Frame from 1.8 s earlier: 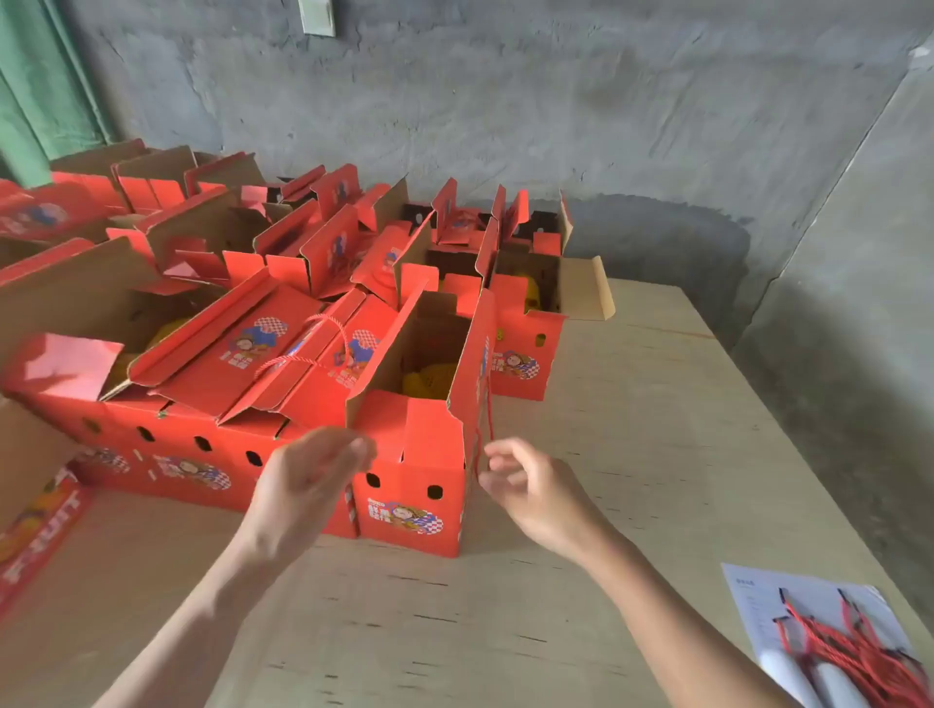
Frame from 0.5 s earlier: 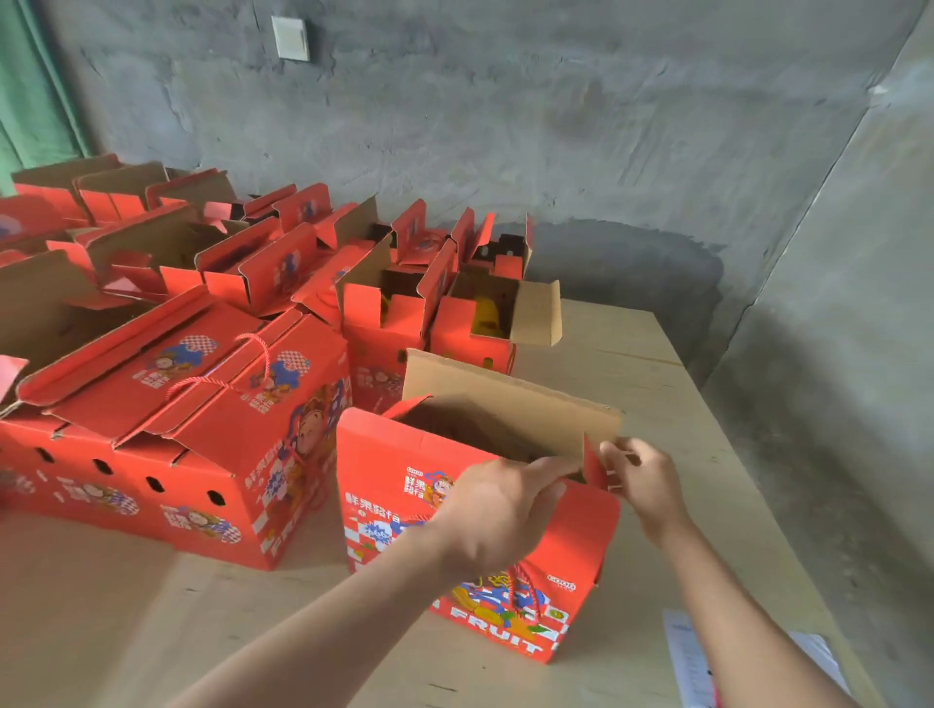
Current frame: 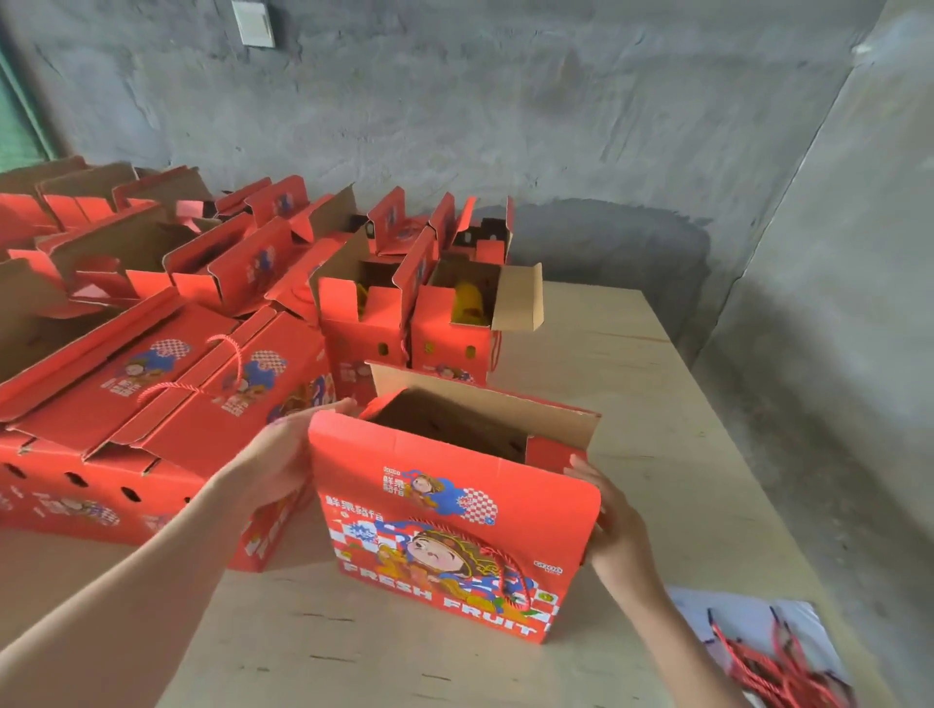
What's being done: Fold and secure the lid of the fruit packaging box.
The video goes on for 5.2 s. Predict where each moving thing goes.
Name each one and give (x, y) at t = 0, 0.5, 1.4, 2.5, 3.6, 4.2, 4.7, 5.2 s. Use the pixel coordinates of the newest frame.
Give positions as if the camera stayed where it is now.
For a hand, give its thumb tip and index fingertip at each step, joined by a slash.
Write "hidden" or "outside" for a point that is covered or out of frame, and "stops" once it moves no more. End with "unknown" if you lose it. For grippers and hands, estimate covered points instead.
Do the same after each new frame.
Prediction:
red fruit gift box with rope handles: (452, 518) (446, 509) (436, 509) (442, 512) stops
left hand: (336, 415)/(358, 411) (326, 456)/(352, 444) (354, 434)/(360, 447) (357, 435)/(340, 434) (338, 435)/(359, 429) (344, 435)/(347, 465) (348, 437)/(346, 440) (355, 441)/(353, 440)
right hand: (566, 512)/(565, 471) (631, 452)/(560, 464) (555, 469)/(552, 477) (557, 483)/(550, 482) (557, 484)/(552, 475) (557, 477)/(553, 474) (560, 475)/(550, 473) (553, 491)/(548, 476)

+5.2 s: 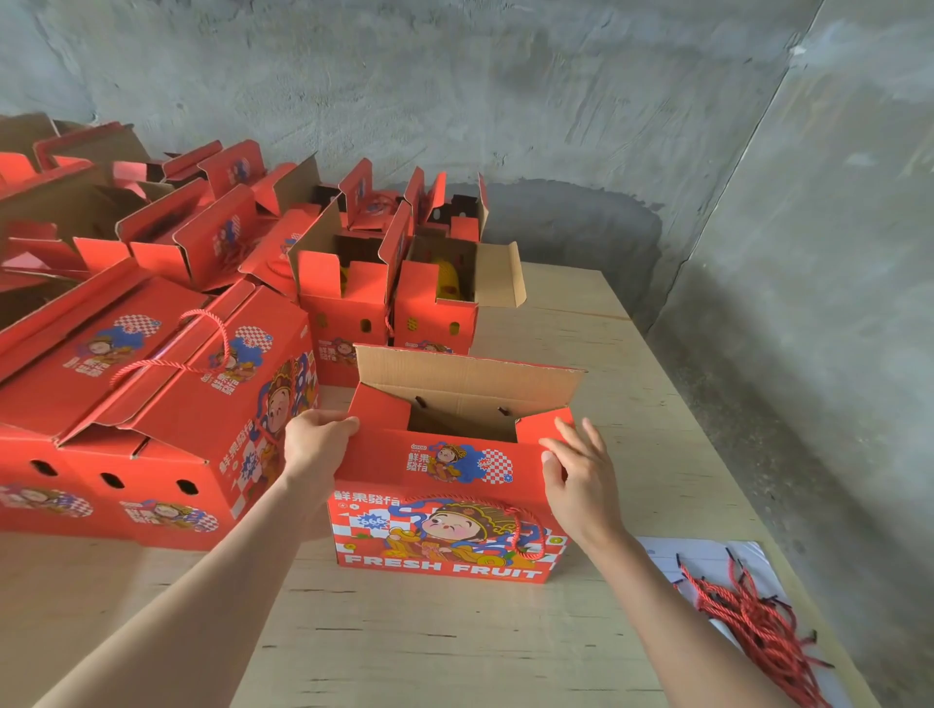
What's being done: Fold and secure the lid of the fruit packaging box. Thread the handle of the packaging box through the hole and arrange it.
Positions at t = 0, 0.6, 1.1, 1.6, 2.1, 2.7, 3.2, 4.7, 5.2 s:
red fruit gift box with rope handles: (452, 482) (457, 480) (453, 485) (453, 486) (453, 485) (453, 482) (455, 479) (502, 485) (508, 491)
left hand: (354, 416)/(353, 416) (343, 420)/(328, 347) (388, 426)/(385, 387) (425, 427)/(421, 378) (424, 422)/(424, 375) (417, 411)/(424, 378) (493, 468)/(483, 418) (458, 402)/(454, 387) (428, 359)/(430, 351)
right hand: (551, 456)/(544, 443) (545, 438)/(595, 356) (530, 450)/(551, 424) (538, 433)/(519, 400) (535, 430)/(521, 402) (530, 447)/(519, 408) (528, 451)/(511, 416) (550, 432)/(545, 410) (483, 336)/(485, 337)

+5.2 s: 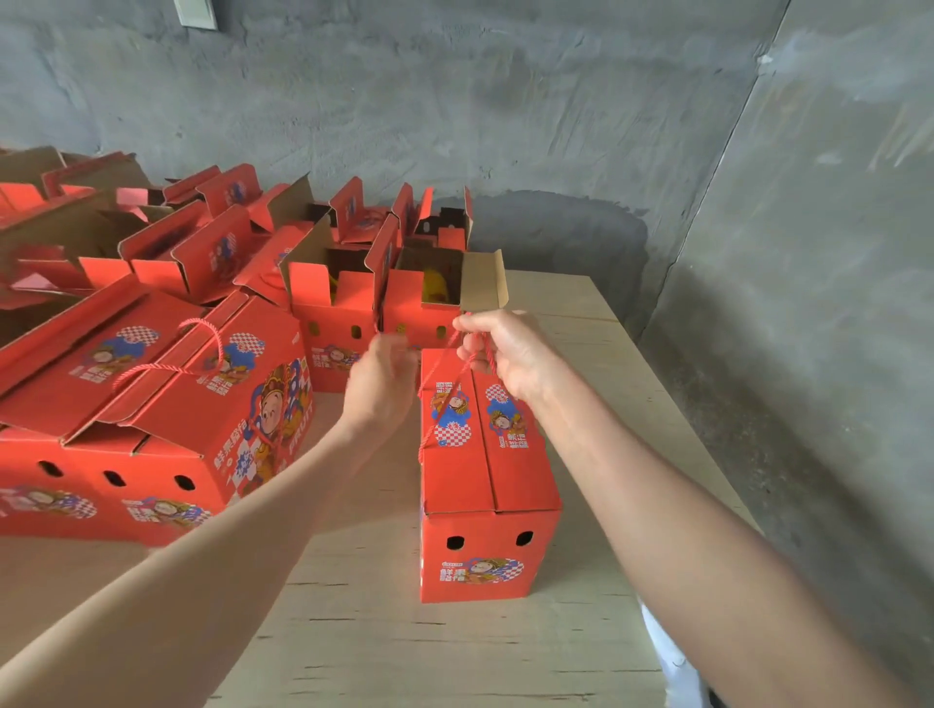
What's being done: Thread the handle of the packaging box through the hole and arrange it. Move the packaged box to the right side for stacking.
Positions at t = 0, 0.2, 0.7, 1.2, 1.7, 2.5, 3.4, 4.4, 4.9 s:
red fruit gift box with rope handles: (485, 474) (489, 472) (505, 422) (528, 437) (522, 441) (562, 386) (588, 313) (580, 296) (580, 296)
red fruit gift box with rope handles: (423, 307) (423, 307) (423, 307) (423, 307) (423, 307) (423, 307) (423, 307) (427, 314) (443, 346)
left hand: (406, 355)/(410, 348) (440, 446)/(436, 416) (457, 401)/(447, 368) (491, 442)/(480, 400) (500, 444)/(494, 397) (505, 405)/(537, 377) (543, 335)/(572, 297) (392, 288)/(405, 263) (392, 315)/(408, 288)
right hand: (455, 329)/(456, 330) (464, 310)/(465, 308) (489, 233)/(496, 257) (525, 295)/(519, 311) (525, 488)/(517, 408) (565, 417)/(557, 361) (592, 332)/(587, 303) (441, 336)/(455, 325) (469, 368)/(477, 355)

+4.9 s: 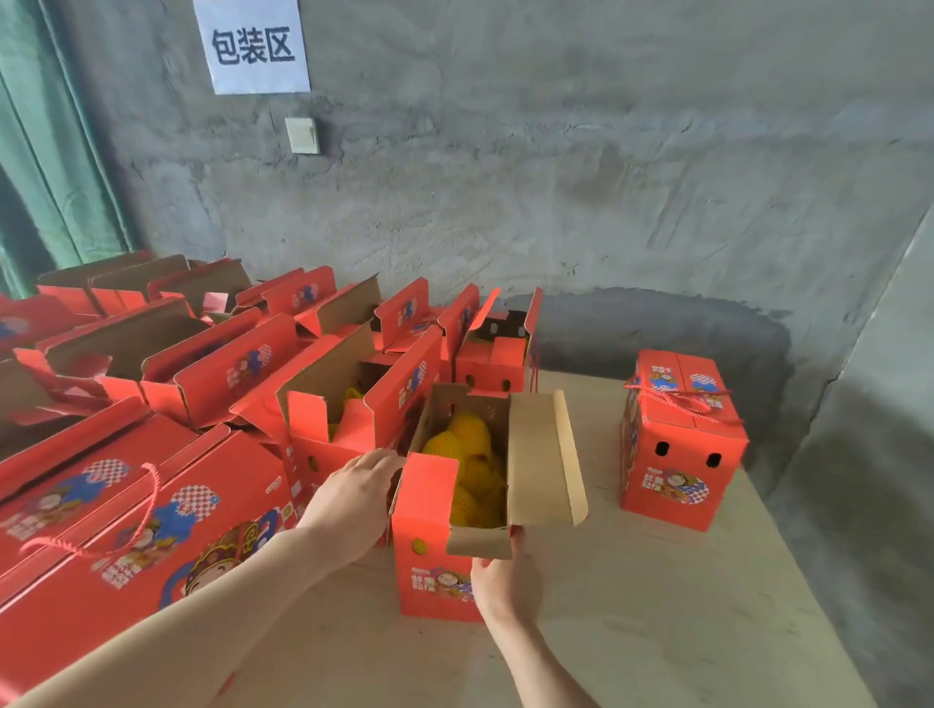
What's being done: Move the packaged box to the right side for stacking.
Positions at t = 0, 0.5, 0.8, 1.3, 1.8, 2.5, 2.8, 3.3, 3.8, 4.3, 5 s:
red fruit gift box with rope handles: (460, 504) (447, 658) outside outside outside outside outside outside outside outside outside
left hand: (370, 479)/(403, 438) (332, 481)/(333, 482) (305, 585)/(339, 557) (280, 653)/(312, 604) (274, 689)/(313, 633) (212, 657)/(285, 673) (241, 683)/(251, 606) (277, 685)/(293, 675) (283, 674)/(286, 689) outside/(309, 691) (326, 697)/(362, 649)
right hand: (485, 547)/(503, 525) outside/(601, 678) outside outside outside outside outside/(563, 705) outside outside outside (478, 707)/(494, 643)

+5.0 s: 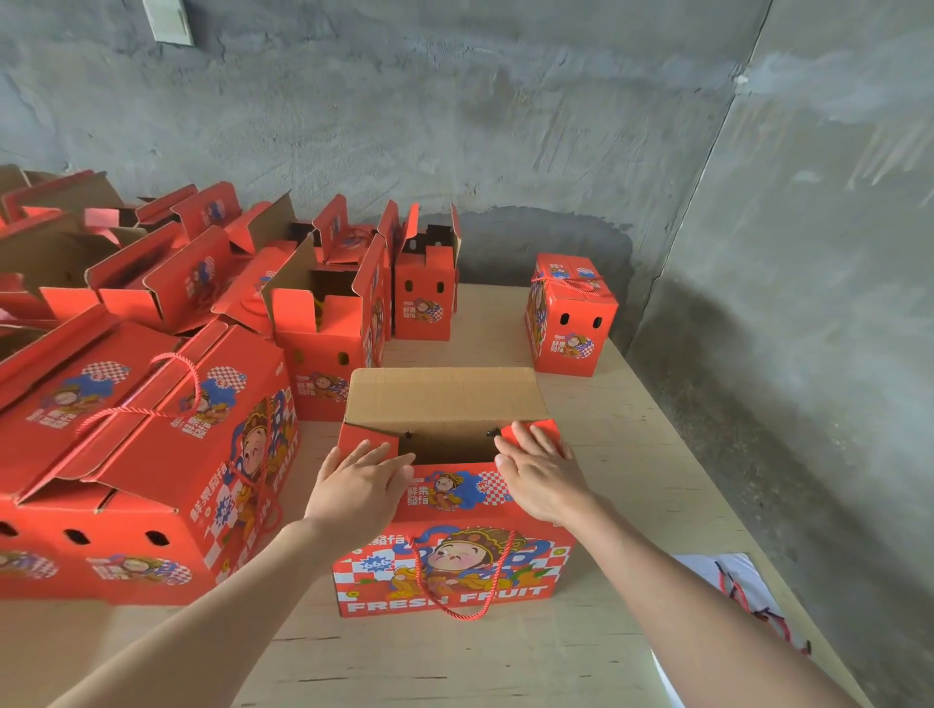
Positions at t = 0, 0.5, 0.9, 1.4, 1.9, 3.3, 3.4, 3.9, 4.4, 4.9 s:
red fruit gift box with rope handles: (452, 507) (446, 507) (446, 511) (452, 517) (451, 515) (450, 516) (452, 519) (457, 508) (476, 510) (477, 511)
left hand: (407, 461)/(412, 444) (403, 453)/(338, 395) (402, 449)/(337, 380) (416, 459)/(383, 429) (418, 460)/(413, 407) (419, 441)/(426, 405) (419, 444)/(425, 406) (465, 502)/(451, 456) (410, 445)/(385, 479) (407, 466)/(415, 467)
right hand: (500, 450)/(497, 425) (502, 447)/(545, 408) (534, 436)/(534, 442) (526, 450)/(533, 446) (514, 453)/(499, 422) (509, 450)/(491, 425) (513, 455)/(498, 421) (525, 444)/(511, 424) (519, 517)/(542, 515) (513, 426)/(515, 431)

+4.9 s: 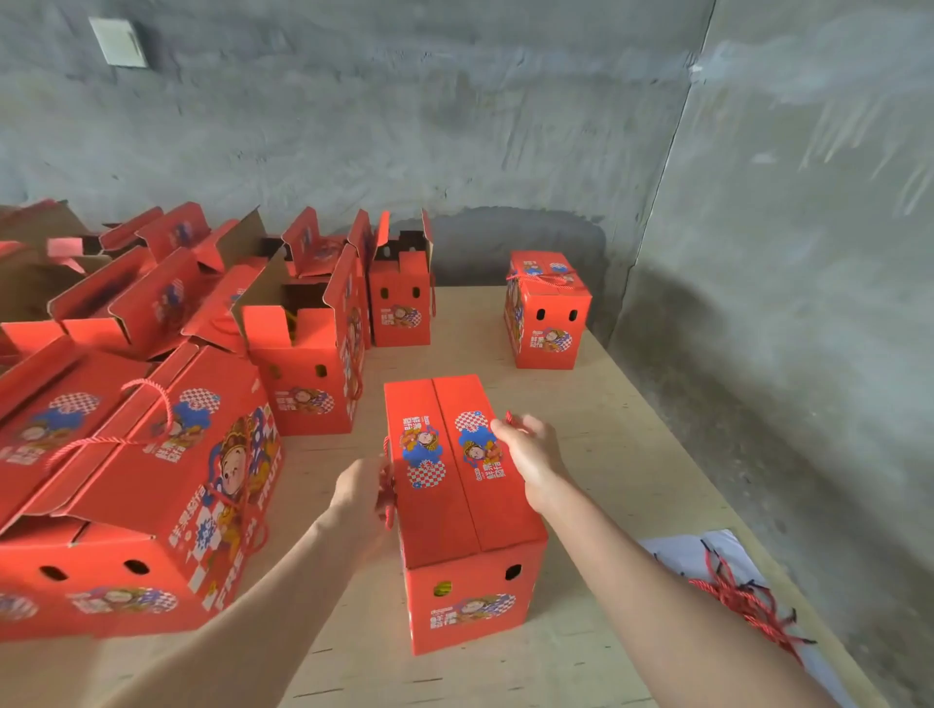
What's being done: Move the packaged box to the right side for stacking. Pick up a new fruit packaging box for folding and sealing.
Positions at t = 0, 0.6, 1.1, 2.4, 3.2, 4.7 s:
red fruit gift box with rope handles: (460, 511) (462, 512) (462, 464) (472, 389) (488, 326) (495, 303)
left hand: (387, 472)/(395, 473) (424, 486)/(412, 449) (421, 451)/(395, 410) (435, 396)/(447, 387) (340, 336)/(362, 300) (336, 350)/(357, 322)
right hand: (490, 424)/(492, 428) (448, 356)/(443, 360) (443, 298)/(443, 316) (439, 453)/(447, 399) (481, 353)/(473, 305) (393, 310)/(404, 293)

